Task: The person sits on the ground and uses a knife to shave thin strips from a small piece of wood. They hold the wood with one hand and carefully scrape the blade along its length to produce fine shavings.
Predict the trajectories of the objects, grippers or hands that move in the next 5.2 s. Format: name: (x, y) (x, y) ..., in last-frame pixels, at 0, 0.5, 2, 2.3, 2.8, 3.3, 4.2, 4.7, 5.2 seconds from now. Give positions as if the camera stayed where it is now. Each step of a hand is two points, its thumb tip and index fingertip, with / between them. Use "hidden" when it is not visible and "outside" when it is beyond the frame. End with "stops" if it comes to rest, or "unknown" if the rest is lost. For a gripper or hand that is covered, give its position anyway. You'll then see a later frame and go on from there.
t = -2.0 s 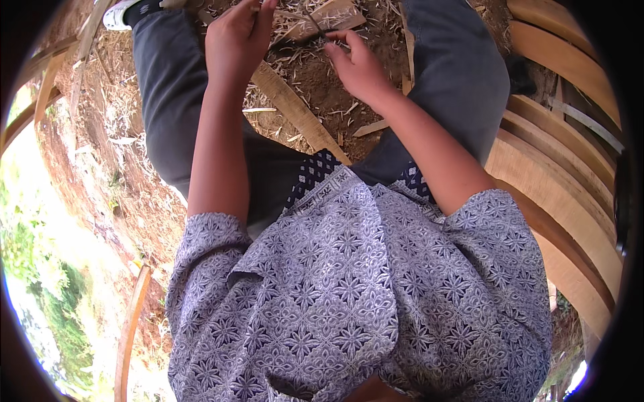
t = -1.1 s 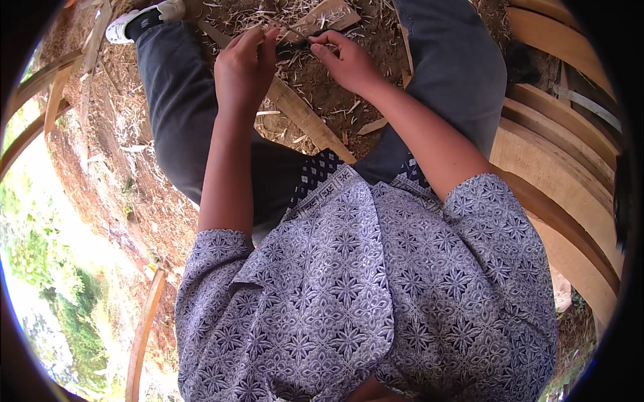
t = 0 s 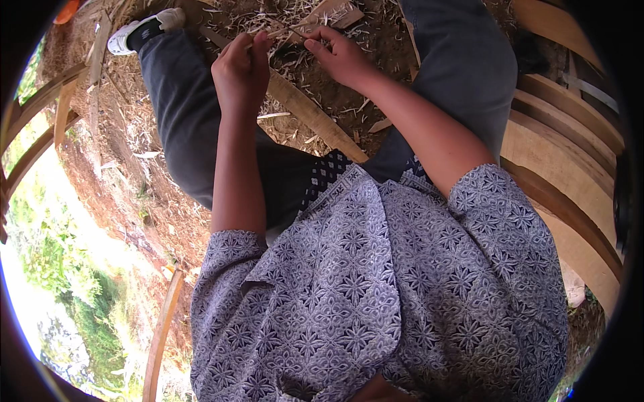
curved knife with wooden handle: (304, 37) (313, 36) (335, 39) (314, 41) (310, 43) (315, 39) (333, 39) stops
right hand: (304, 44)/(306, 38) (313, 45)/(315, 41) (335, 42)/(337, 39) (315, 49)/(316, 45) (312, 52)/(314, 47) (319, 47)/(320, 43) (335, 44)/(338, 39) stops

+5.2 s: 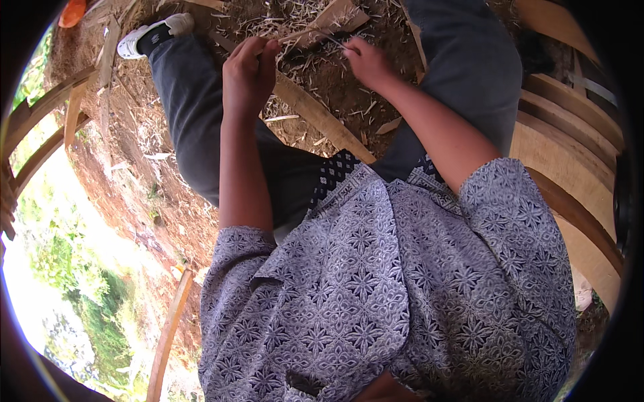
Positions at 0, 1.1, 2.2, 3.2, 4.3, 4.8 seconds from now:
curved knife with wooden handle: (342, 46) (306, 47) (309, 43) (341, 49) (315, 45) (309, 41)
left hand: (275, 43)/(269, 52) (264, 36)/(264, 49) (265, 34)/(266, 50) (265, 35)/(264, 48) (262, 32)/(265, 46) (267, 36)/(268, 52)
right hand: (338, 48)/(339, 44) (306, 52)/(308, 44) (311, 52)/(312, 45) (340, 51)/(342, 46) (325, 51)/(326, 46) (311, 49)/(315, 45)

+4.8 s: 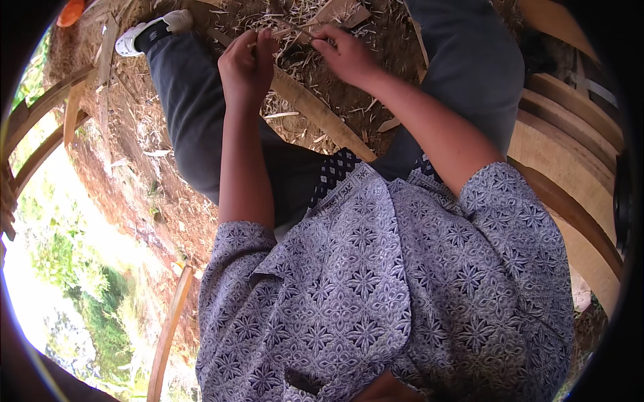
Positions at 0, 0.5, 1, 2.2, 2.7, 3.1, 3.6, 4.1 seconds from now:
thin pale wooden stick: (282, 33) (282, 29) (284, 31) (322, 84) (345, 104) (364, 149) (329, 202) (335, 111)
curved knife with wooden handle: (311, 36) (314, 38) (323, 42) (354, 10) (376, 41) (434, 92) (450, 115) (454, 84)
left hand: (267, 31)/(268, 47) (267, 27)/(268, 44) (266, 29)/(271, 44) (315, 137)/(319, 139) (338, 150)/(343, 137) (369, 202)/(381, 175) (341, 242)/(347, 221) (335, 123)/(345, 119)
right hand: (313, 45)/(317, 40) (314, 44)/(318, 37) (326, 49)/(328, 42) (331, 34)/(331, 39) (343, 96)/(354, 79) (381, 117)/(374, 103) (448, 128)/(380, 71) (455, 85)/(439, 37)

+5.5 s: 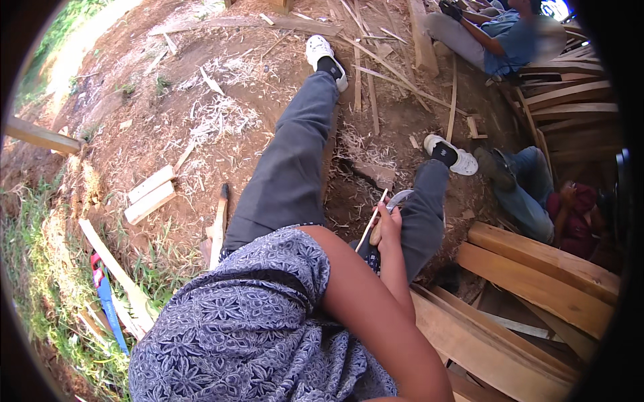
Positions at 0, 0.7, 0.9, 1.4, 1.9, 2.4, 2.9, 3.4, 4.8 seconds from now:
thin pale wooden stick: (371, 221) (368, 222) (376, 218) (359, 184) (362, 184) (375, 173) (376, 169) (378, 174) (374, 176)
curved knife with wooden handle: (387, 211) (382, 212) (392, 213) (378, 186) (376, 191) (378, 200) (369, 192) (370, 184) (367, 180)
left hand: outside (434, 380)/(443, 377) (429, 278)/(433, 272) (356, 190)/(354, 184) (363, 186)/(364, 182) (366, 181)/(370, 177) (367, 167)/(366, 162) (362, 172)/(367, 167) (361, 182)/(359, 181)
right hand: (380, 202)/(382, 199) (377, 202)/(379, 198) (384, 203)/(386, 199) (372, 179)/(374, 179) (373, 181)/(370, 184) (377, 202)/(380, 195) (370, 194)/(370, 190) (367, 185)/(368, 183) (368, 180)/(368, 188)

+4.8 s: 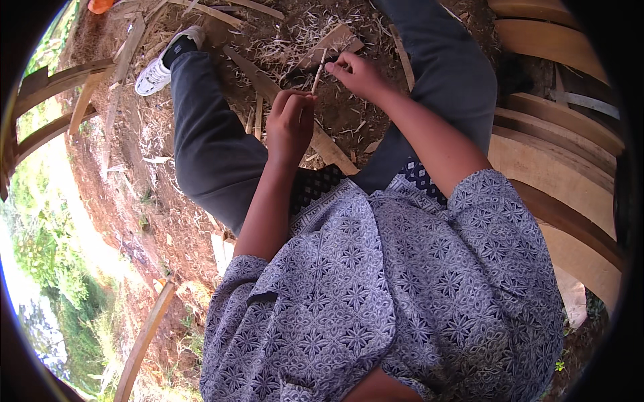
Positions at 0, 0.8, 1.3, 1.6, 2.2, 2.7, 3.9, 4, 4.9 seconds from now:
thin pale wooden stick: (317, 77) (307, 71) (310, 65) (312, 65) (314, 65) (307, 66) stops
curved knife with wooden handle: (328, 66) (323, 68) (349, 61) (320, 64) (322, 64) (320, 63) (342, 59) (321, 62) (333, 61)
left hand: (313, 98)/(309, 102) (294, 87)/(289, 91) (295, 82)/(290, 86) (299, 82)/(294, 85) (300, 83)/(295, 86) (296, 82)/(289, 86) stops
right hand: (328, 67)/(339, 68) (325, 72)/(336, 73) (347, 62)/(358, 66) (322, 66)/(333, 71) (322, 67)/(332, 70) (320, 63)/(330, 66) (340, 62)/(350, 67) (324, 63)/(335, 68) (335, 65)/(345, 70)

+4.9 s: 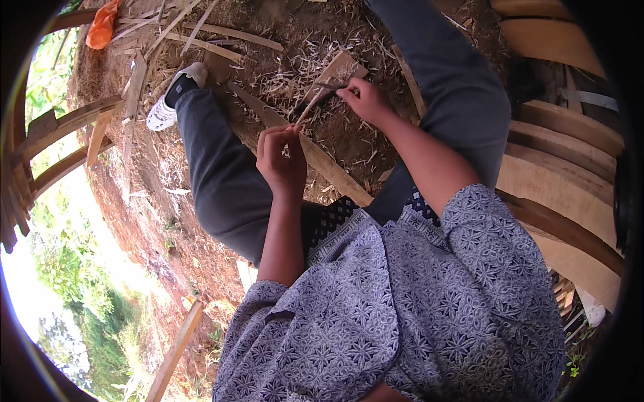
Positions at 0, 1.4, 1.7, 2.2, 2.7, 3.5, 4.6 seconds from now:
thin pale wooden stick: (308, 110) (318, 101) (317, 106) (314, 103) (312, 106) (322, 99) (313, 106)
curved knife with wooden handle: (339, 89) (359, 91) (327, 96) (349, 85) (342, 92) (363, 90) (339, 89)
right hand: (341, 94)/(352, 96) (352, 91)/(361, 94) (328, 97)/(337, 99) (347, 88)/(356, 92) (343, 93)/(352, 95) (355, 91)/(366, 94) (339, 92)/(349, 95)

